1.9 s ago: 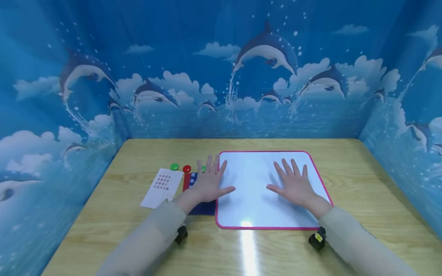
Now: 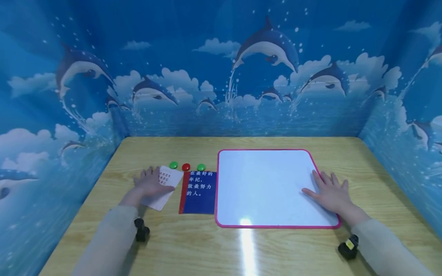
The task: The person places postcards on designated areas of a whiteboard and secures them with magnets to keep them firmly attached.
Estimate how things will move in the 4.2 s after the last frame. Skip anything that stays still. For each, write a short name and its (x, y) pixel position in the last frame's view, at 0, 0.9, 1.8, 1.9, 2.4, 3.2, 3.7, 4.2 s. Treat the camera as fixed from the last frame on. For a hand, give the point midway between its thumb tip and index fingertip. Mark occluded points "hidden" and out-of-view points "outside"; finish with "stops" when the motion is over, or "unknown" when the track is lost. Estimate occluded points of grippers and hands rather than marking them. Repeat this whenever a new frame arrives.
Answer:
white postcard: (163, 189) (162, 188) (157, 189) (157, 189) (158, 185) (171, 175) (194, 175) (211, 177)
left hand: (164, 177) (162, 177) (150, 174) (149, 173) (148, 169) (159, 159) (183, 158) (201, 159)

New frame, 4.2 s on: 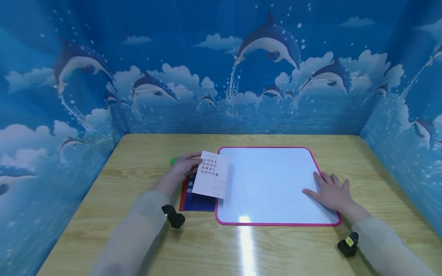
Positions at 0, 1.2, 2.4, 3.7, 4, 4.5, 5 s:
white postcard: (211, 175) (228, 180) (236, 184) stops
left hand: (201, 157) (217, 162) (218, 163) (189, 158) (184, 158) (176, 160) (173, 163)
right hand: (309, 183) (309, 183) (307, 181) (244, 191) (242, 194) unknown

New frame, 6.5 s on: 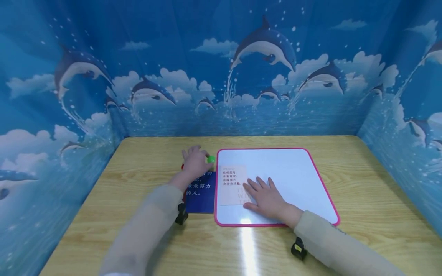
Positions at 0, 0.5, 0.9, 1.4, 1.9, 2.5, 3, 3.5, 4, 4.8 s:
green round magnet: (211, 159) (226, 161) (230, 164) stops
left hand: (210, 160) (226, 163) (230, 165) (230, 168) (223, 165) (197, 168) (191, 172) (192, 176) (193, 177) (192, 173)

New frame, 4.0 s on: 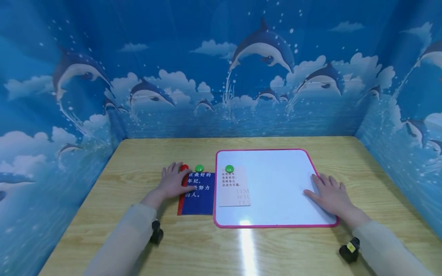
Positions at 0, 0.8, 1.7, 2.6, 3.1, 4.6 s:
blue postcard: (199, 193) (197, 189) (193, 188) (203, 178) (221, 176) (262, 184)
left hand: (192, 179) (191, 174) (184, 170) (191, 160) (209, 158) (249, 165)

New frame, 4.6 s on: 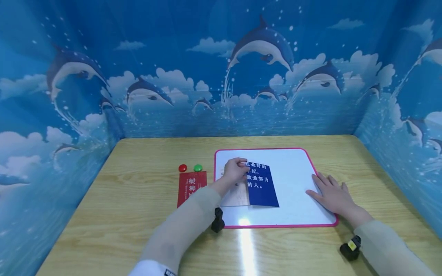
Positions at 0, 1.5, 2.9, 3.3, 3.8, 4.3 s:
left hand: (248, 165) (231, 156) (203, 162) (200, 165) stops
right hand: (309, 183) (294, 182) (273, 196) unknown

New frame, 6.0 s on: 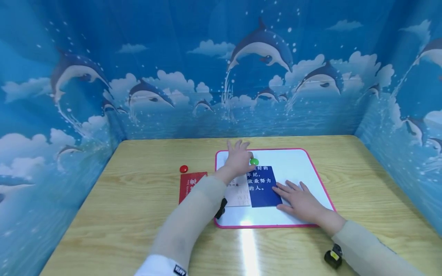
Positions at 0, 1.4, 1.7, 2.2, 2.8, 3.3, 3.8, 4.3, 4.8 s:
left hand: (254, 163) (254, 167) (239, 162) (207, 170) (186, 183) (185, 180) (181, 176) (177, 175) (176, 171)

